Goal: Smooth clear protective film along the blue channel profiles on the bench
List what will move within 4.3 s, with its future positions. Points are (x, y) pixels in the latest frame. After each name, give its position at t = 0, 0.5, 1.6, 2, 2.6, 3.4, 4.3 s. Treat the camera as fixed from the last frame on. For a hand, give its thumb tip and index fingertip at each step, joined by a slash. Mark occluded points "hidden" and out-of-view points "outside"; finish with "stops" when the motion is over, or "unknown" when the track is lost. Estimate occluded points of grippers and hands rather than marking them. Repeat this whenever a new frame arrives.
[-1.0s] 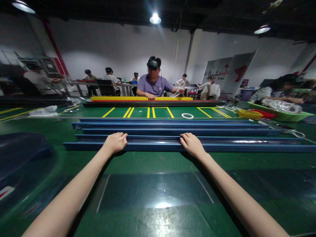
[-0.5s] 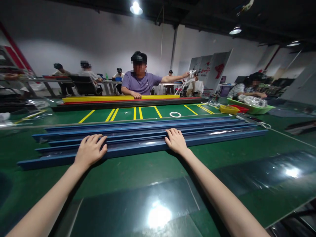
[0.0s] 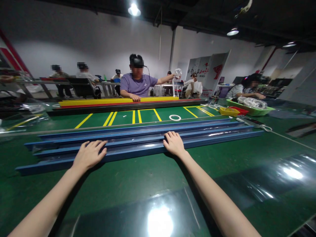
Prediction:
long blue channel profile: (148, 128) (148, 128) (149, 124) (149, 125) (150, 125) (149, 119) (158, 135)
left hand: (106, 149)/(107, 142) (106, 145)/(107, 140) (140, 124)/(140, 122) (143, 126)/(141, 123) (145, 127)/(141, 124) (141, 124)/(142, 115) (146, 146)/(147, 129)
right hand: (164, 140)/(164, 137) (162, 137)/(162, 134) (159, 125)/(158, 121) (158, 125)/(158, 122) (156, 127)/(158, 123) (162, 124)/(160, 116) (175, 141)/(173, 131)

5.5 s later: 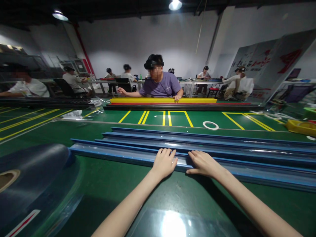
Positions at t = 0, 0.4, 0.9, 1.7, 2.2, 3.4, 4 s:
long blue channel profile: (182, 162) (173, 160) (156, 158) (144, 158) (137, 158) (144, 168) (148, 171)
clear protective film strip: (174, 224) (174, 224) (174, 224) (174, 224) (174, 224) (182, 217) (186, 212)
left hand: (176, 158)/(176, 151) (161, 155)/(163, 149) (138, 151)/(143, 148) (163, 157)/(165, 153) (149, 154)/(152, 151) (197, 224)/(187, 207) (194, 231)/(189, 212)
right hand: (187, 172)/(189, 158) (174, 169)/(175, 154) (197, 171)/(196, 154) (167, 170)/(172, 154) (212, 165)/(212, 164) (215, 168)/(211, 166) (215, 170)/(210, 165)

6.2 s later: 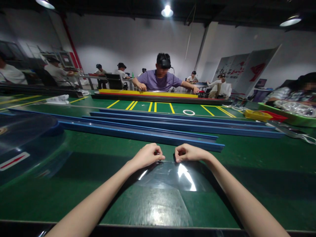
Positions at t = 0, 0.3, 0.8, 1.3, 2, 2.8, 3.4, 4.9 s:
clear protective film strip: (169, 173) (168, 172) (168, 162) (168, 148) (164, 136) (161, 135) (161, 131) (159, 133)
left hand: (164, 157)/(161, 158) (165, 155)/(160, 160) (153, 149)/(145, 155) (132, 144)/(129, 145) (120, 123)/(122, 121) unknown
right hand: (177, 163)/(178, 161) (176, 161)/(178, 160) (185, 145)/(187, 148) (202, 130)/(200, 133) (205, 128)/(203, 128) (207, 130)/(205, 123) (193, 134)/(193, 129) (183, 139)/(184, 132)

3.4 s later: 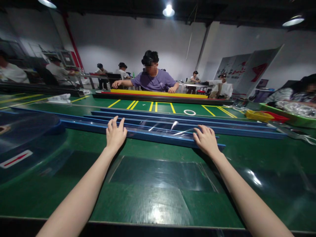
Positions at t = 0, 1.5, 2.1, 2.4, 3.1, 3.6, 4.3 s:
left hand: (124, 128)/(125, 120) (133, 130)/(130, 128) (139, 132)/(137, 131) (139, 132)/(137, 128) (138, 132)/(137, 131) (147, 137)/(147, 132) (151, 141)/(153, 134)
right hand: (194, 134)/(194, 129) (184, 139)/(184, 132) (186, 136)/(187, 134) (182, 138)/(184, 135) (183, 137)/(185, 136) (181, 139)/(182, 133) (179, 143)/(181, 132)

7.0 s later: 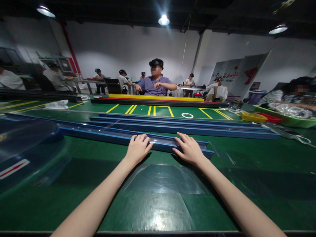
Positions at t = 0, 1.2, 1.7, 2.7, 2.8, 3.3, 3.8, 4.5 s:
left hand: (152, 143)/(150, 141) (151, 144)/(151, 138) (118, 131)/(117, 132) (156, 149)/(158, 142) (156, 148)/(157, 142) (156, 149)/(159, 141) (152, 145)/(153, 140) (164, 148)/(166, 141)
right hand: (174, 149)/(174, 139) (171, 150)/(170, 144) (171, 150)/(169, 144) (172, 149)/(170, 141) (174, 147)/(173, 143) (171, 151)/(169, 145) (170, 151)/(169, 145) (203, 126)/(202, 132)

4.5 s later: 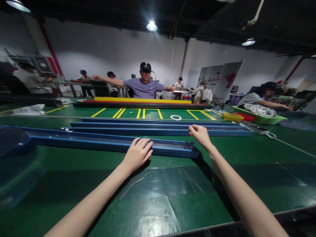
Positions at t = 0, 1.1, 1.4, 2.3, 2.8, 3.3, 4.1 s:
long blue channel profile: (110, 142) (115, 143) stops
left hand: (152, 151)/(154, 144) (167, 153)/(168, 147) (167, 153)/(168, 146) (164, 150)/(167, 147) (166, 150)/(166, 148) stops
right hand: (189, 127)/(188, 133) (192, 146)/(198, 151) (192, 146)/(199, 152) (193, 146)/(199, 150) (193, 146)/(198, 150) (193, 148)/(195, 151) (192, 149)/(196, 152)

